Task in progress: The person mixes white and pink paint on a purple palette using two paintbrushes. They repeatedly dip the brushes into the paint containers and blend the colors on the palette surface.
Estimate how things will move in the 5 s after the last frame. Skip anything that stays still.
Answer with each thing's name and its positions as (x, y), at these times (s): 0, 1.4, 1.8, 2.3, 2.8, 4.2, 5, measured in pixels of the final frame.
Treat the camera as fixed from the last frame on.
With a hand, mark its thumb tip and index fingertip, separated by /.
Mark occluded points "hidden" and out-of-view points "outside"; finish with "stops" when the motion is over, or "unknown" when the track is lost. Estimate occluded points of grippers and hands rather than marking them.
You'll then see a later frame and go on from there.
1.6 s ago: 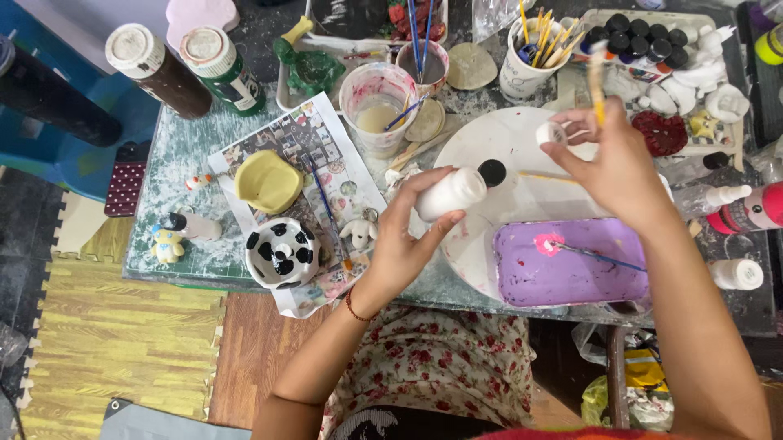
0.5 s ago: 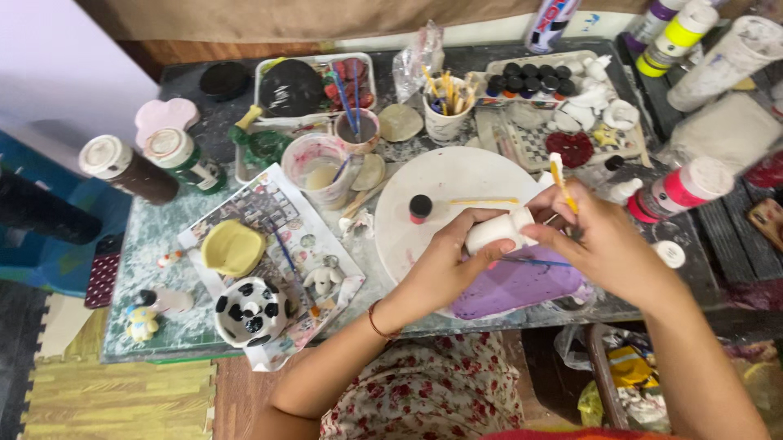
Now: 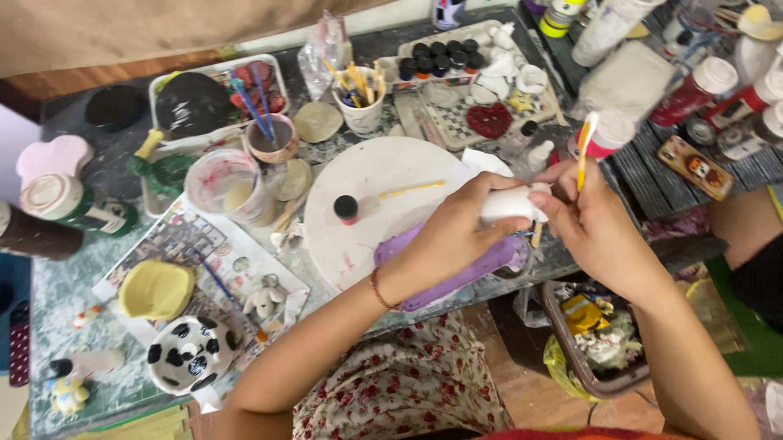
white paint bottle: (511, 205) (624, 230) stops
white bottle cap: (540, 198) (639, 225) stops
thin yellow paintbrush: (584, 156) (510, 253) (397, 239) (388, 230) stops
blue paintbrush: (466, 240) (466, 240) (466, 240) (466, 240) (481, 242) (478, 288) (480, 285)
left hand: (525, 227)/(512, 189) (514, 277)/(517, 258) (381, 255)/(384, 234) (375, 247)/(369, 240) stops
right hand: (538, 200)/(548, 189) (508, 287)/(495, 275) (538, 254)/(572, 245) (522, 235)/(531, 229) (523, 226)/(537, 223) (487, 291)/(499, 287) (489, 288)/(500, 284)

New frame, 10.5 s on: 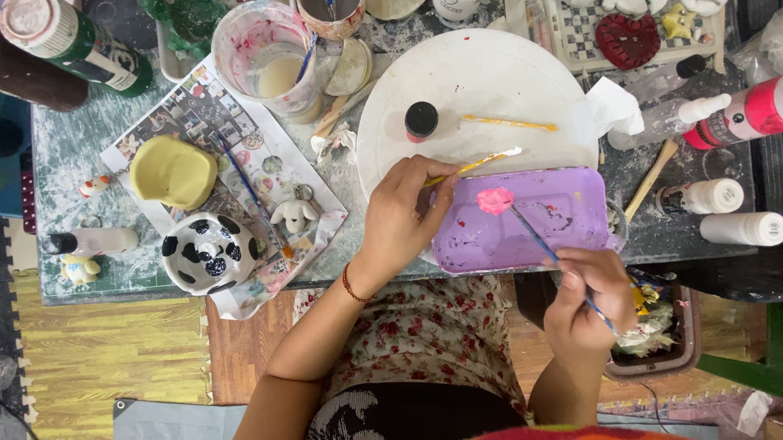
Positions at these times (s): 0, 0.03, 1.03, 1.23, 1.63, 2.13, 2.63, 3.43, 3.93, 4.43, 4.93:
blue paintbrush: (559, 260) (555, 263) (547, 270) (543, 274) (561, 268) (543, 264) (564, 262) (558, 264) (557, 265) (553, 261) (542, 262)
right hand: (564, 267)/(575, 266) (560, 266)/(573, 267) (563, 276)/(567, 270) (554, 277)/(557, 274) (578, 277)/(581, 270) (555, 269)/(560, 268) (581, 263)/(578, 261) (568, 268)/(575, 263) (570, 270)/(572, 264) (574, 261)/(570, 259) (548, 261)/(550, 263)

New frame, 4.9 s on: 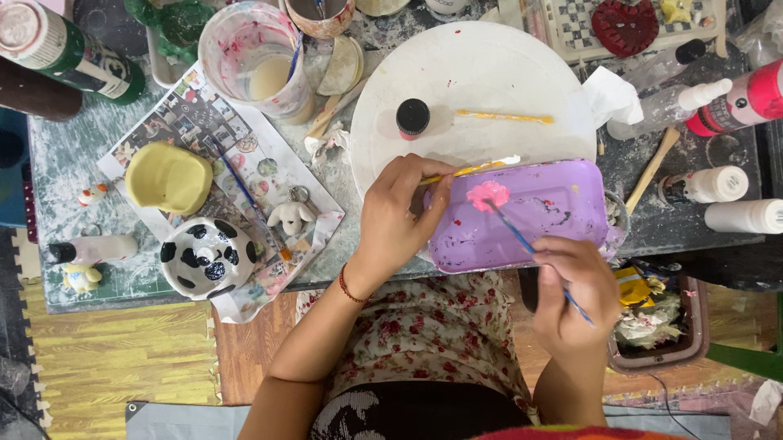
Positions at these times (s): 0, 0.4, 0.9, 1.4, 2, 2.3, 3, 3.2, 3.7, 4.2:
blue paintbrush: (540, 259) (549, 269) (543, 270) (557, 270) (543, 270) (540, 274) (542, 267) (534, 261) (546, 259) (540, 268)
right hand: (545, 258)/(547, 259) (561, 269)/(561, 267) (551, 271)/(557, 269) (564, 271)/(576, 267) (553, 274)/(555, 272) (549, 276)/(555, 275) (552, 269)/(557, 265) (542, 269)/(547, 265) (555, 265)/(556, 266) (552, 274)/(551, 270)

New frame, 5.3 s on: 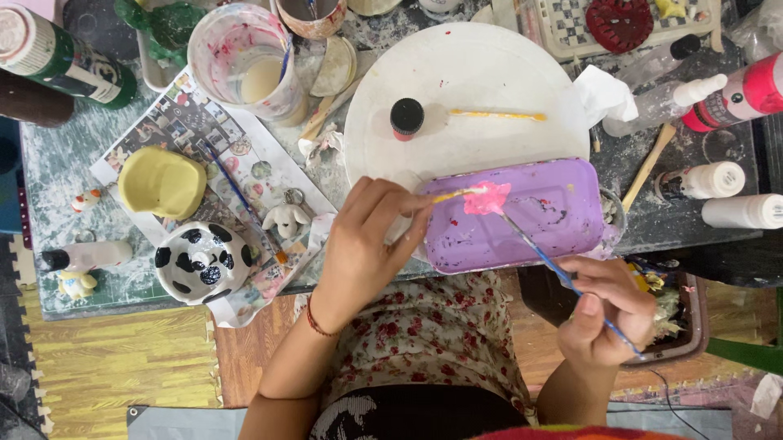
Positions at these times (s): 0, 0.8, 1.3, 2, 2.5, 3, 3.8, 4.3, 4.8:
thin yellow paintbrush: (448, 197) (454, 205) (445, 190) (454, 178) (455, 179) (456, 178) (463, 202) (458, 198) (454, 196)
blue paintbrush: (566, 279) (543, 276) (552, 263) (554, 279) (545, 268) (541, 274) (605, 267) (574, 271) (580, 287)
left hand: (424, 219)/(423, 204) (436, 225)/(430, 212) (431, 198)/(424, 189) (440, 190)/(433, 181) (442, 190)/(433, 182) (443, 190)/(435, 182) (421, 221)/(440, 204) stops
right hand: (588, 296)/(600, 283) (554, 279)/(563, 275) (567, 266)/(579, 262) (562, 276)/(566, 273) (555, 266)/(566, 269) (543, 274)/(556, 271) (623, 280)/(635, 277) (574, 278)/(584, 272) (576, 297)/(590, 285)

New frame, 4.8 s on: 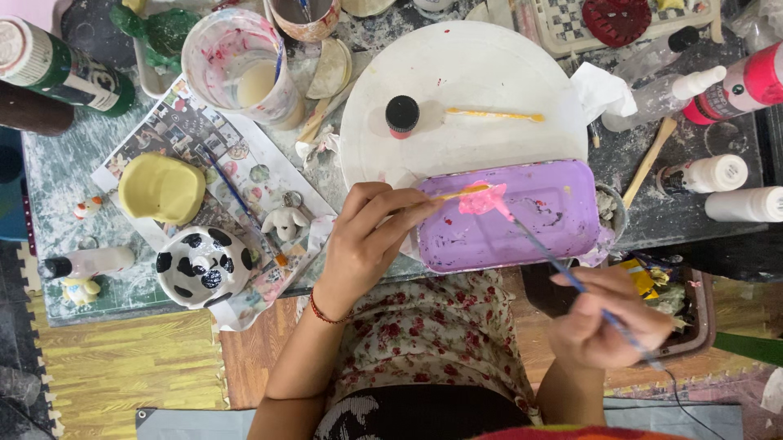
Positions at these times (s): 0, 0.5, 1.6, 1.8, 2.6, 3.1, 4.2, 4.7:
thin yellow paintbrush: (450, 196) (450, 205) (451, 205) (452, 198) (445, 195) (444, 199) (179, 117) hidden
blue paintbrush: (579, 285) (580, 268) (574, 262) (600, 265) (555, 286) (568, 262) (554, 253) (545, 251)
left hand: (414, 223)/(436, 200) (410, 217)/(434, 203) (413, 222)/(434, 204) (418, 219)/(429, 198) (424, 215)/(426, 193) (424, 221)/(426, 199) (169, 152)/(160, 145) (316, 165)/(279, 136)
right hand: (575, 294)/(589, 282) (589, 275)/(608, 269) (574, 270)/(601, 264) (607, 272)/(631, 269) (552, 291)/(568, 290) (565, 266)/(588, 268) (551, 248)/(570, 257) (547, 245)/(562, 253)

